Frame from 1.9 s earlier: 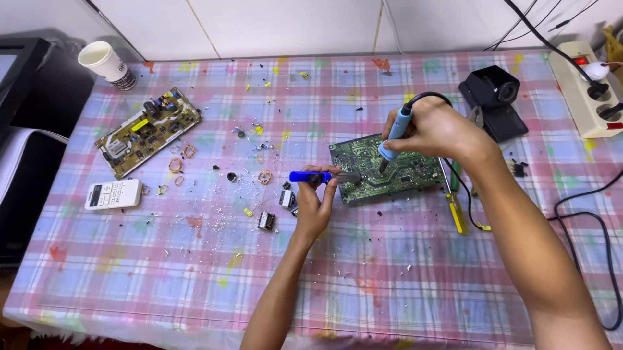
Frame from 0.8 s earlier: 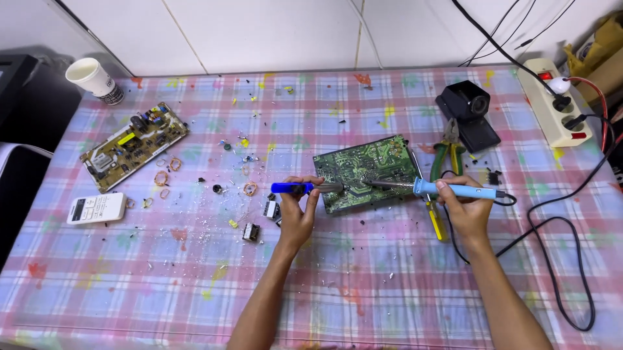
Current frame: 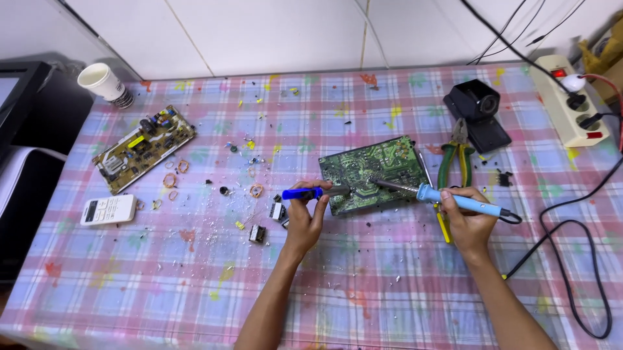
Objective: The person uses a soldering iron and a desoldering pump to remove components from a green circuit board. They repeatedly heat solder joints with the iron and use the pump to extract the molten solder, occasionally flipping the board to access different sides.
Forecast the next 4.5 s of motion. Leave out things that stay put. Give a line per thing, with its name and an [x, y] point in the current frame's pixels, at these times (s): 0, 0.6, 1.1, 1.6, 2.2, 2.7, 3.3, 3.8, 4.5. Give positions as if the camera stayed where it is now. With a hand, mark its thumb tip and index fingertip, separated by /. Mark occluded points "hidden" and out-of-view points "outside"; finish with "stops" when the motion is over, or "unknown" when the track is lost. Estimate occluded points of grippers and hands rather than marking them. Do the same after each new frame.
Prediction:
light blue soldering iron: [438, 196] [445, 194] [441, 195] [437, 198] [428, 205] [416, 221] [431, 205] [419, 164] [434, 210]
left hand: [326, 194]/[316, 185] [325, 193]/[314, 185] [326, 194]/[315, 186] [327, 194]/[316, 186] [328, 195]/[318, 186] [337, 201]/[328, 192] stops
right hand: [443, 191]/[444, 192] [452, 186]/[454, 188] [448, 189]/[451, 190] [442, 193]/[444, 193] [427, 204]/[430, 206] [413, 222]/[415, 224] [429, 197]/[433, 202] [409, 160]/[415, 159] [437, 204]/[437, 207]

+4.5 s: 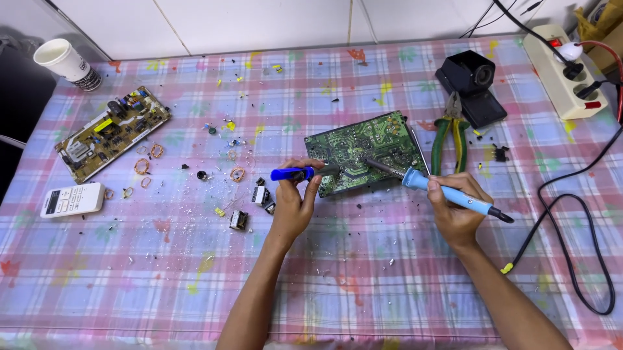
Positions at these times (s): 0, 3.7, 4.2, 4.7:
blue and silver desoldering pump: [307, 173] [304, 199] stops

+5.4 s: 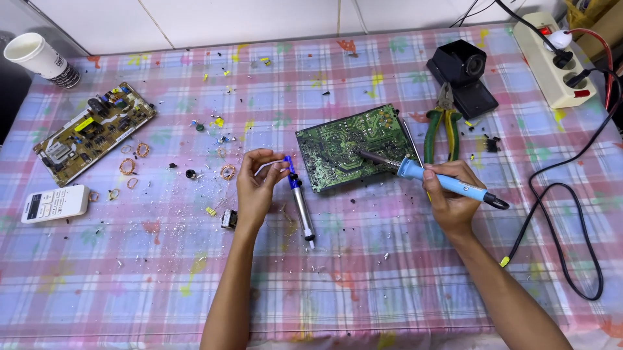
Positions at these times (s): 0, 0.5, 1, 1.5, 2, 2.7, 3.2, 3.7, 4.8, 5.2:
light blue soldering iron: [422, 174] [421, 175] [420, 177] [419, 178] [423, 174] [422, 175] [419, 174] [471, 156] [491, 150] [492, 150]
blue and silver desoldering pump: [299, 198] [300, 198] [290, 191] [281, 185] [276, 181] [294, 177] [305, 203] [290, 192] [279, 155] [281, 177]
green circuit board: [351, 148] [351, 148] [351, 148] [351, 148] [351, 148] [351, 148] [351, 148] [357, 143] [355, 127] [354, 140]
left hand: [277, 165]/[271, 153] [303, 189]/[288, 181] [296, 195]/[284, 185] [284, 190]/[274, 179] [281, 183]/[271, 174] [308, 177]/[295, 169] [314, 201]/[312, 196] [319, 174]/[310, 186] [296, 140]/[283, 148] [309, 161]/[289, 166]
right hand: [428, 168]/[429, 169] [426, 169]/[427, 172] [422, 172]/[425, 176] [419, 173]/[420, 175] [426, 169]/[425, 171] [425, 170]/[424, 174] [423, 169]/[422, 171] [484, 156]/[486, 156] [502, 152]/[504, 149] [502, 152]/[505, 150]

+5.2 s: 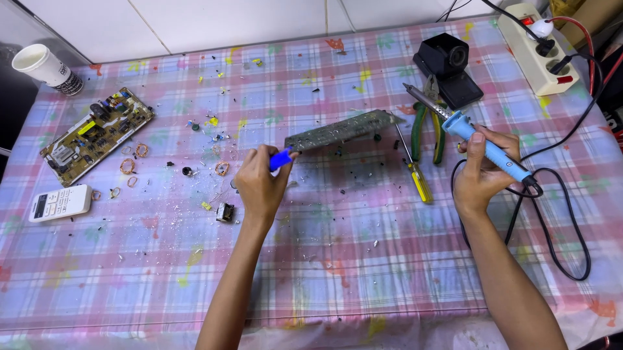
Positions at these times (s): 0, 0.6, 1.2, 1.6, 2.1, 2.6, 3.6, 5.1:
light blue soldering iron: [470, 134] [418, 157] [413, 159] [410, 160] [418, 153] [416, 153] [423, 152] [413, 127]
blue and silver desoldering pump: [267, 166] [283, 187] [284, 188] [283, 188] [284, 188] [274, 185] [281, 159] [281, 161]
left hand: [296, 152]/[277, 158] [305, 173]/[302, 181] [302, 174]/[301, 182] [303, 174]/[301, 183] [304, 175]/[302, 183] [302, 175]/[295, 178] [294, 151]/[278, 152] [295, 157]/[284, 153]
right hand: [478, 135]/[483, 133] [425, 148]/[426, 154] [420, 152]/[421, 155] [418, 154]/[419, 159] [426, 140]/[427, 150] [422, 142]/[425, 149] [429, 141]/[431, 148] [418, 110]/[419, 121]

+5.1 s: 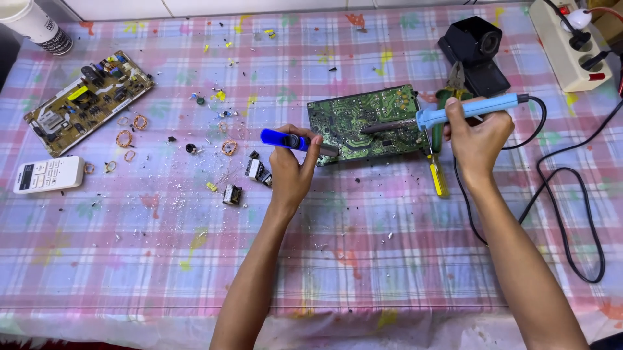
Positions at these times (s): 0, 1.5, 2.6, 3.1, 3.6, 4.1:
light blue soldering iron: [444, 115] [452, 138] [485, 136] [494, 134] [461, 142] [450, 146]
blue and silver desoldering pump: [302, 143] [304, 158] [295, 153] [290, 146] [292, 154] [300, 158]
green circuit board: [366, 124] [366, 123] [370, 114] [372, 110] [369, 118] [369, 121]
left hand: [317, 139]/[305, 134] [317, 161]/[321, 154] [320, 143]/[310, 141] [314, 131]/[307, 131] [314, 145]/[310, 151] [329, 155]/[313, 157]
right hand: [453, 96]/[450, 109] [459, 128]/[457, 134] [504, 129]/[502, 137] [514, 129]/[511, 136] [476, 137]/[476, 142] [461, 138]/[461, 143]

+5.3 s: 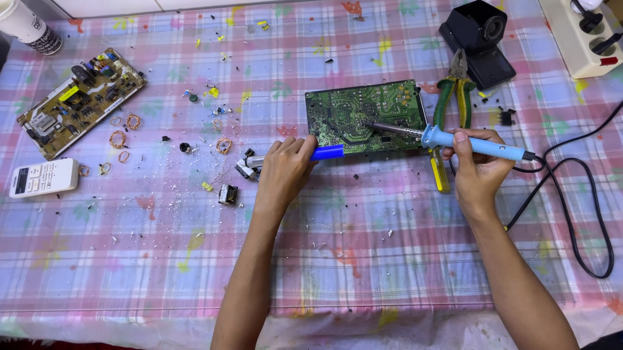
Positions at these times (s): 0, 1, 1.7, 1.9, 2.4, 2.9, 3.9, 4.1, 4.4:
light blue soldering iron: [448, 140] [440, 142] [405, 87] [400, 81] [395, 78] [388, 73] [401, 81] [420, 94] [439, 137]
blue and silver desoldering pump: [294, 157] [292, 158] [284, 153] [267, 147] [292, 142] [291, 130] [309, 139] [311, 141] [316, 152]
left hand: [317, 160]/[308, 152] [315, 160]/[307, 152] [313, 150]/[299, 147] [295, 136]/[280, 131] [301, 137]/[290, 133] [298, 132]/[286, 116] [318, 142]/[311, 129] [322, 144]/[315, 130] [332, 152]/[316, 139]
right hand: [459, 132]/[460, 135] [449, 136]/[451, 139] [392, 85]/[400, 87] [382, 79]/[394, 86] [381, 82]/[389, 81] [374, 86]/[383, 75] [387, 81]/[396, 83] [411, 87]/[419, 87] [443, 132]/[450, 133]

